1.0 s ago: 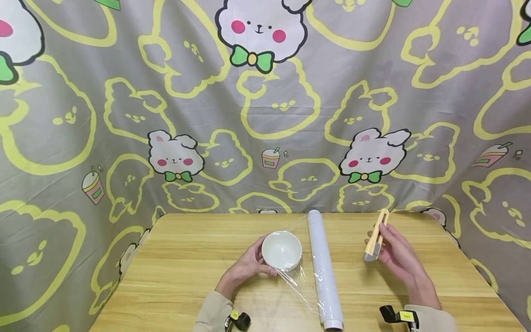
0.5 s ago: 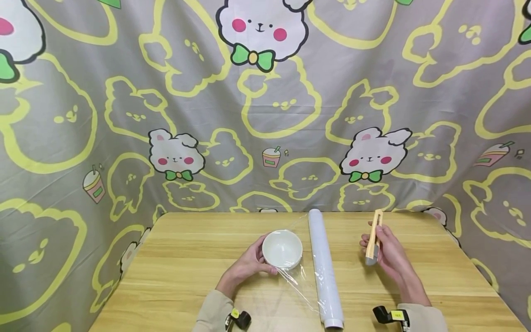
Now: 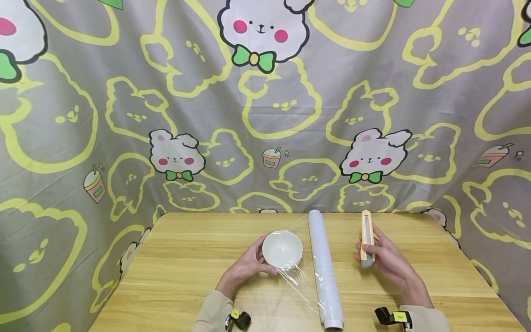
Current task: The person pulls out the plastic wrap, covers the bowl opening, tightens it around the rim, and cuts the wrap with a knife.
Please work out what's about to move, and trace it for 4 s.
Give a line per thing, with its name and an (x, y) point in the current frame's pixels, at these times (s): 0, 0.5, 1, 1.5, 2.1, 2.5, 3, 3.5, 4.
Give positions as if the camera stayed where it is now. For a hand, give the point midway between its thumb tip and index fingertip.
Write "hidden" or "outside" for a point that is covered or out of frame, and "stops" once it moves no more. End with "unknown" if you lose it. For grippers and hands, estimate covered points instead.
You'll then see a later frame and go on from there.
yellow and grey utility knife: (367, 240) (367, 239) (367, 240) (371, 241) (370, 238) (354, 239) (322, 225) (317, 223) (317, 222)
left hand: (276, 255) (276, 255) (276, 255) (276, 255) (276, 255) (272, 248) (290, 214) (301, 214) (302, 224)
right hand: (369, 234) (367, 234) (368, 233) (370, 231) (371, 230) (356, 228) (323, 217) (317, 217) (316, 215)

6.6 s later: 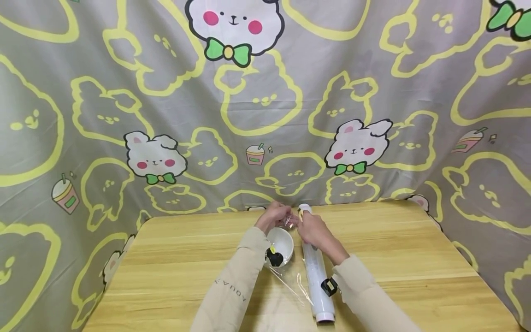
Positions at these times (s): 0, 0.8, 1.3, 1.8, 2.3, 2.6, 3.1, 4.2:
yellow and grey utility knife: (301, 221) (302, 228) (303, 234) (303, 241) (304, 246) (304, 248) (306, 256) (310, 280)
right hand: (302, 217) (304, 233) (305, 239) (305, 247) (307, 251) (307, 253) (308, 258) (314, 281)

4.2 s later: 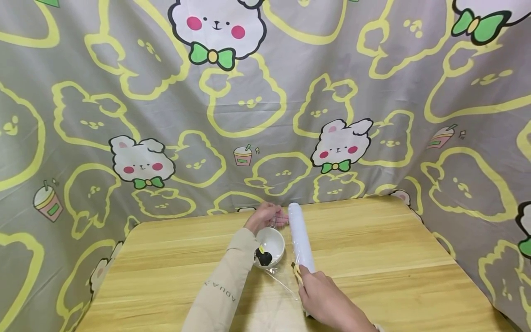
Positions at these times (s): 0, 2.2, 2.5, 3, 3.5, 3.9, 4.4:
yellow and grey utility knife: (299, 276) (324, 310) (352, 259) (356, 255) (355, 251) (356, 256) (359, 258)
left hand: (284, 212) (265, 218) (259, 227) (254, 236) (251, 244) (253, 249) (256, 252)
right hand: (302, 276) (325, 312) (352, 259) (353, 241) (353, 240) (356, 238) (359, 244)

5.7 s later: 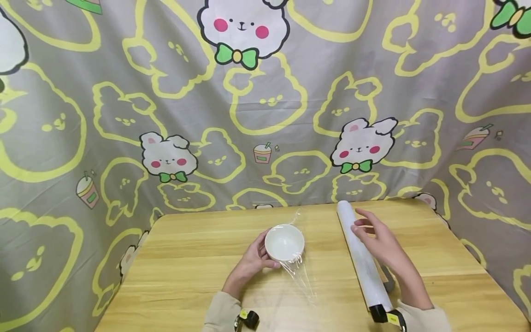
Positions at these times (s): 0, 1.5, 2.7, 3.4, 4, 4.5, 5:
right hand: (356, 220) (304, 253) (304, 276) (305, 272) (298, 273) (305, 266) (309, 241)

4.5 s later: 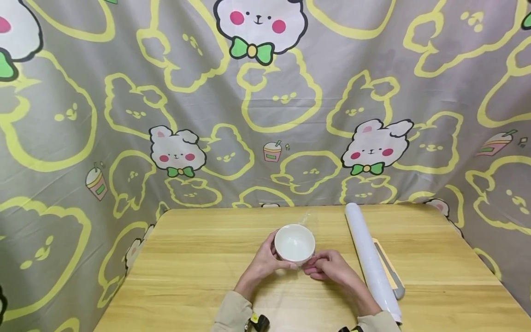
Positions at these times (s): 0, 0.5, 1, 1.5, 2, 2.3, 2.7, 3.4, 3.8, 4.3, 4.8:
right hand: (313, 268) (317, 243) (317, 241) (318, 240) (320, 240) (319, 241) (317, 243) (317, 237) (321, 243) (315, 263) (321, 218)

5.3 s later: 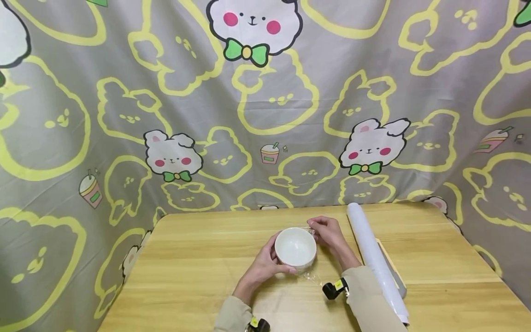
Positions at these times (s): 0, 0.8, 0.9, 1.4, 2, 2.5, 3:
right hand: (310, 223) (313, 219) (314, 219) (310, 235) (309, 228) (310, 232) (311, 235)

